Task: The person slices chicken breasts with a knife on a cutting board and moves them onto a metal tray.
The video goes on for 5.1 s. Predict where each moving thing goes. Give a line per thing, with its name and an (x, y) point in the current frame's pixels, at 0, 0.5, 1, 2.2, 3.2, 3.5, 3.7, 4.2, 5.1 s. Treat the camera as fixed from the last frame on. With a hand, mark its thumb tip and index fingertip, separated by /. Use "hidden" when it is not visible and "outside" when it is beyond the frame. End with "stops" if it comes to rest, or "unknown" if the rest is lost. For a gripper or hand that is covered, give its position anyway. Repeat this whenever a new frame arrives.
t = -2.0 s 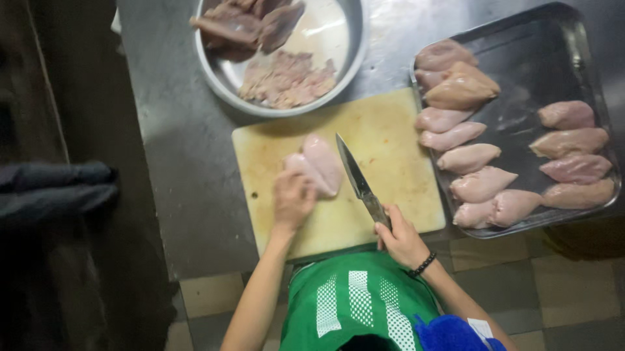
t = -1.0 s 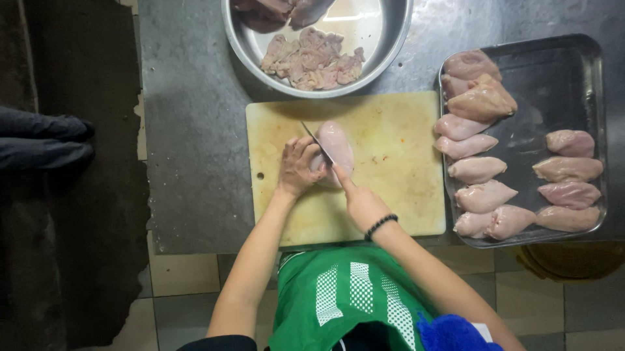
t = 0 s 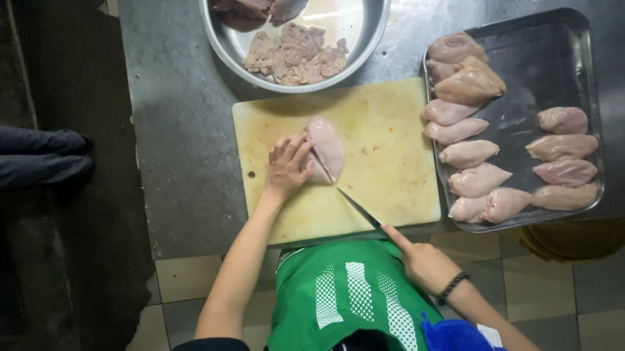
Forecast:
kitchen knife: (376, 224) (351, 196) (349, 191) (348, 191) (343, 187) (334, 183) (363, 207) (339, 187) (328, 193)
raw chicken breast: (320, 151) (319, 157) (316, 160) (316, 161) (312, 165) (313, 166) (313, 171) (309, 169) (286, 191)
left hand: (311, 166)/(309, 144) (302, 179)/(303, 160) (297, 183)/(304, 165) (309, 193)/(308, 168) (304, 195)/(308, 179) (301, 197)/(307, 181) (303, 201)/(306, 187) (301, 197)/(308, 184) (281, 205)/(294, 194)
right hand: (405, 258)/(388, 223) (373, 227)/(360, 196) (367, 214)/(354, 186) (370, 216)/(354, 188) (361, 207)/(349, 182) (353, 200)/(340, 176) (381, 223)/(368, 201) (356, 203)/(345, 180) (346, 216)/(336, 192)

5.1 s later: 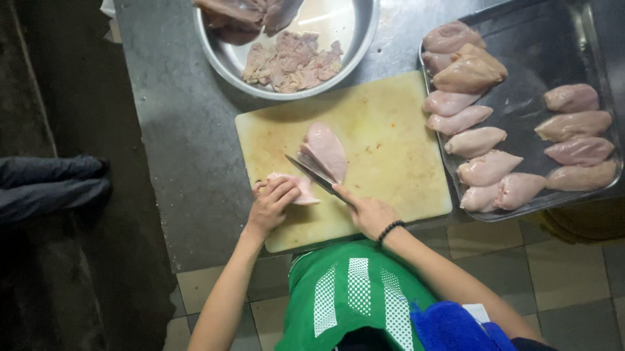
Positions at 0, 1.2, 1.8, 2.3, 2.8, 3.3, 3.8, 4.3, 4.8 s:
kitchen knife: (330, 187) (391, 220) (380, 201) (356, 196) (351, 185) (340, 181) (338, 176) (343, 174) (362, 192)
raw chicken breast: (289, 189) (317, 163) (308, 166) (321, 164) (328, 164) (326, 160) (327, 161) (324, 159) (326, 155)
left hand: (285, 204)/(297, 191) (378, 132)/(391, 120) (303, 167)/(288, 165) (325, 184)/(317, 159) (329, 182)/(322, 157) (327, 184)/(326, 158) (328, 185)/(324, 159) (325, 194)/(327, 168) (325, 184)/(328, 158)
right hand: (351, 208)/(338, 185) (406, 247)/(399, 218) (395, 232)/(389, 199) (374, 233)/(366, 192) (366, 224)/(359, 186) (349, 221)/(342, 183) (348, 215)/(346, 182) (359, 205)/(349, 178) (380, 221)/(370, 195)

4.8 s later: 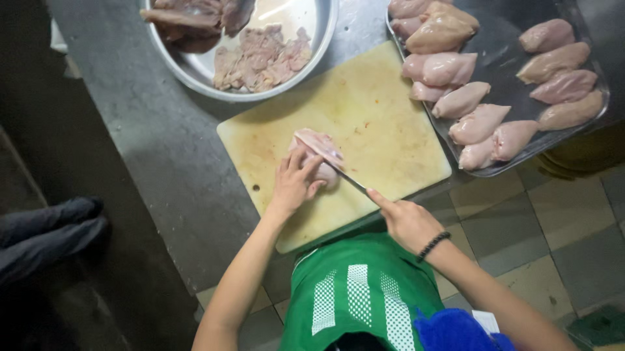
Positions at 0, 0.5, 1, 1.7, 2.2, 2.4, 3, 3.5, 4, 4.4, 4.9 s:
kitchen knife: (361, 188) (403, 207) (397, 196) (393, 200) (393, 200) (383, 197) (360, 176) (365, 175) (385, 189) (364, 184) (394, 183)
raw chicken breast: (316, 158) (318, 157) (330, 155) (331, 159) (329, 165) (329, 165) (333, 162) (335, 161) (325, 169) (321, 172) (316, 172)
chicken breastbone piece: hidden hidden hidden hidden hidden hidden hidden hidden (340, 149) (340, 149) (369, 151)
left hand: (323, 186)/(320, 160) (323, 185)/(328, 168) (326, 187)/(332, 170) (328, 193)/(337, 172) (327, 198)/(332, 176) (322, 199)/(331, 177) (327, 197)/(337, 172) (327, 198)/(335, 175) (318, 199)/(327, 180) (316, 206)/(326, 184) (314, 203)/(322, 180)
right hand: (385, 214)/(370, 190) (433, 232)/(411, 205) (420, 219)/(405, 194) (411, 220)/(399, 196) (415, 215)/(398, 193) (404, 218)/(389, 194) (380, 197)/(367, 173) (382, 193)/(373, 171) (406, 209)/(396, 186) (378, 200)/(369, 179) (412, 206)/(402, 183)

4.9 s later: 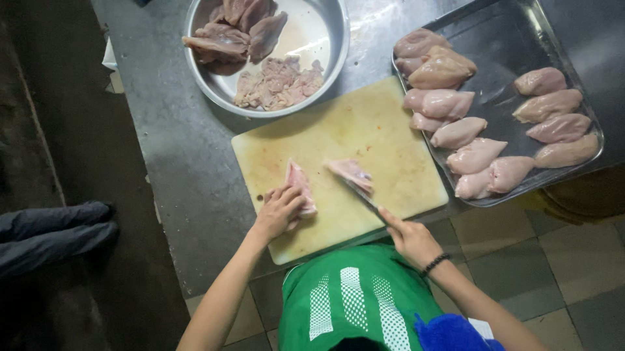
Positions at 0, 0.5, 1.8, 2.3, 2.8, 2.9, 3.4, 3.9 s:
kitchen knife: (371, 205) (388, 189) (391, 148) (391, 148) (391, 148) (391, 148) (391, 148) (383, 146)
raw chicken breast: (300, 189) (289, 188) (296, 189) (296, 189) (296, 168) (314, 172) (456, 45) (460, 41)
chicken breastbone piece: (351, 174) (344, 168) (349, 167) (255, 37) (243, 38) stops
left hand: (298, 221)/(307, 198) (291, 190)/(283, 167) (340, 176)/(350, 164) (267, 105)/(258, 99) (300, 183)/(288, 176) (314, 169)/(308, 161) (423, 65)/(427, 46) (298, 163)/(281, 148)
right hand: (390, 230)/(381, 206) (404, 219)/(397, 193) (405, 210)/(411, 199) (404, 223)/(406, 213) (451, 182)/(451, 171) (459, 178)/(461, 168) (476, 176)/(476, 165) (413, 168)/(410, 157)

